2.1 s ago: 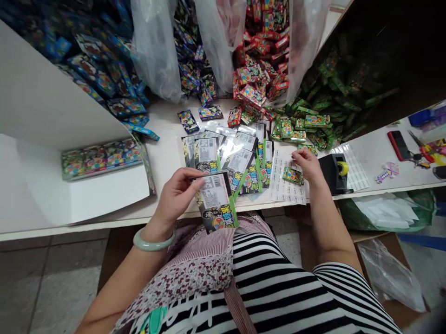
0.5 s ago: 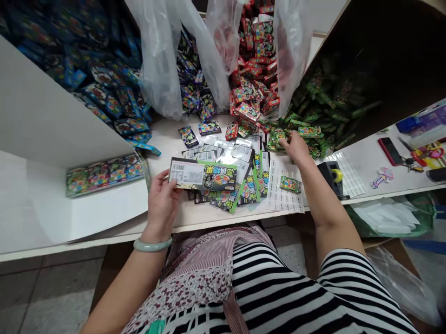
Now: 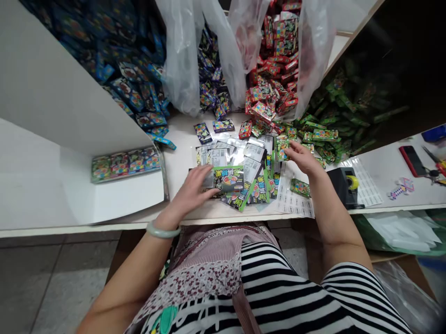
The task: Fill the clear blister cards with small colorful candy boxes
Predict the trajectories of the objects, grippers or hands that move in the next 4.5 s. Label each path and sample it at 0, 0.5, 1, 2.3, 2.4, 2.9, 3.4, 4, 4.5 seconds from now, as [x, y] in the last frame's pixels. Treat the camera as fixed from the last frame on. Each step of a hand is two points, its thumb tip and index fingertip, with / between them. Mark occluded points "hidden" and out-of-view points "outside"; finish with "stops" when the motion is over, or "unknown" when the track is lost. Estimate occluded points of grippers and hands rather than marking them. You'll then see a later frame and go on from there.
printed blister card: [220, 179] [217, 179] [219, 181] [217, 182] [217, 181] [208, 181] [216, 179] [220, 182] [222, 189]
green candy box: [283, 148] [256, 168] [257, 165] hidden hidden hidden hidden hidden hidden
red candy box: [263, 111] [263, 111] [263, 111] [263, 111] [262, 111] [259, 122] [239, 169] [242, 174] [245, 184]
left hand: [217, 189]/[212, 167] [219, 193]/[216, 164] [220, 198]/[214, 166] [223, 198]/[212, 166] [221, 199]/[211, 167] [215, 198]/[201, 167] [219, 197]/[207, 166] [221, 201]/[209, 169] [222, 205]/[214, 173]
right hand: [284, 150]/[287, 148] [268, 170]/[258, 164] [257, 178]/[253, 155] [258, 144]/[256, 135] [263, 122]/[265, 114] [262, 129]/[264, 125] [245, 173]/[244, 153] [246, 181]/[241, 161] [244, 184]/[238, 173]

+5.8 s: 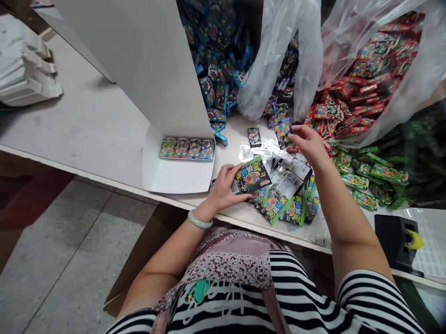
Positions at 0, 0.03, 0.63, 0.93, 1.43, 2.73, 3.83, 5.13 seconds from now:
printed blister card: [249, 177] [249, 177] [248, 175] [254, 179] [260, 185] [249, 188] [246, 178] [266, 189]
purple candy box: [283, 134] [284, 137] [282, 172] [280, 173] [291, 175] hidden hidden hidden
blue candy box: [220, 137] [220, 137] [220, 137] [220, 137] [220, 137] [220, 137] [284, 173] [287, 187]
left hand: [252, 196]/[244, 163] [252, 196]/[244, 163] [250, 195]/[241, 162] [254, 200]/[247, 166] [259, 203]/[256, 168] [250, 215]/[243, 172] [250, 199]/[240, 166] [260, 210]/[262, 174]
right hand: [285, 136]/[284, 131] [287, 139]/[286, 134] [286, 179]/[284, 167] [278, 177]/[281, 166] [294, 176]/[301, 160] [244, 145]/[241, 139] [284, 188]/[282, 174] [281, 205]/[273, 173]

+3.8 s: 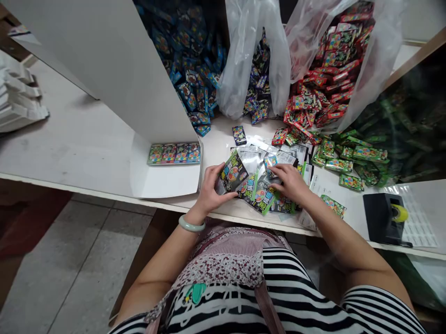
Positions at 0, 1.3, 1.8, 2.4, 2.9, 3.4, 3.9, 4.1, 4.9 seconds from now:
printed blister card: [232, 173] [248, 182] [243, 175] [244, 210] [243, 210] [240, 211] [254, 208] stops
blue candy box: [270, 165] [270, 177] hidden hidden hidden hidden hidden hidden hidden
left hand: [238, 193]/[225, 162] [249, 203]/[247, 168] [250, 191]/[239, 164] [245, 195]/[242, 183] [246, 187]/[245, 187] [246, 186]/[245, 190] [247, 190]/[247, 187] [245, 187]/[245, 185] [244, 185]/[243, 183]
right hand: [272, 180]/[269, 167] [267, 194]/[255, 165] [265, 179]/[266, 161] [266, 187]/[262, 186] [260, 189]/[264, 188] [257, 188]/[262, 190] [260, 190]/[258, 189] [289, 183]/[284, 177] [316, 181]/[314, 180]

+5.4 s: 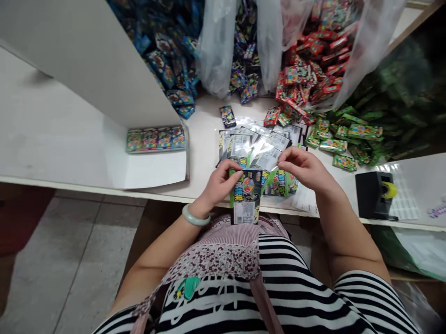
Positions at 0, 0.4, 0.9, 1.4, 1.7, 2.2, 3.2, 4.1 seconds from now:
printed blister card: [246, 196] [241, 197] [242, 197] [244, 195] [152, 145] [152, 138] stops
printed blister card: hidden hidden hidden hidden hidden hidden [226, 153] [238, 169]
left hand: [241, 172]/[239, 171] [239, 171]/[237, 171] [245, 171]/[238, 170] [241, 189]/[242, 177] [138, 173]/[141, 154] [179, 154]/[171, 142] [221, 157]/[226, 149] [228, 171]/[228, 161]
right hand: [278, 164]/[282, 163] [237, 169]/[244, 169] [238, 168]/[247, 167] [241, 170]/[247, 170] [252, 152]/[252, 150] [252, 166]/[253, 165] [235, 154]/[241, 153] [246, 161]/[253, 162]

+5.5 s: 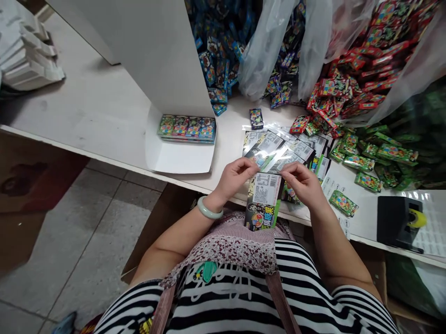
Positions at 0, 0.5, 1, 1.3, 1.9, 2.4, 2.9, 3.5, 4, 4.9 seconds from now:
printed blister card: [263, 201] [264, 202] [262, 203] [265, 200] [260, 190] [268, 172] stops
white sticker sheet: [338, 204] [338, 204] [338, 204] [338, 204] [338, 204] [338, 204] [344, 204] [346, 201] [343, 204] [349, 208]
left hand: [259, 168]/[256, 172] [264, 172]/[259, 171] [260, 177]/[258, 176] [262, 176]/[261, 174] [255, 161]/[256, 160] [294, 169]/[294, 163] [328, 180]/[332, 171] [331, 178]/[337, 175] [331, 179]/[333, 179] [333, 183]/[332, 182]
right hand: [282, 173]/[283, 175] [276, 177]/[279, 177] [273, 181]/[276, 182] [277, 176]/[276, 177] [331, 182]/[329, 178] [358, 196]/[360, 190] [355, 194]/[360, 192] [360, 196]/[362, 195] [357, 198]/[356, 194] [358, 196]/[357, 198]

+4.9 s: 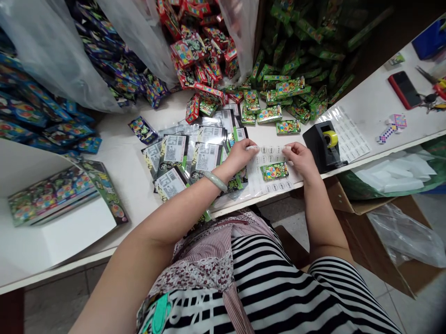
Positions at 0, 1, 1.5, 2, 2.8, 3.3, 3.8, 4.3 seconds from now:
white sticker sheet: [272, 170] [269, 171] [267, 172] [270, 174] [262, 172] [263, 172] [265, 171] [266, 173]
right hand: [282, 149]/[285, 150] [276, 152]/[280, 152] [269, 152]/[276, 153] [267, 154]/[271, 152] [266, 153]/[271, 155] [280, 157]/[282, 145] [285, 150]/[285, 149] [292, 146]/[293, 143]

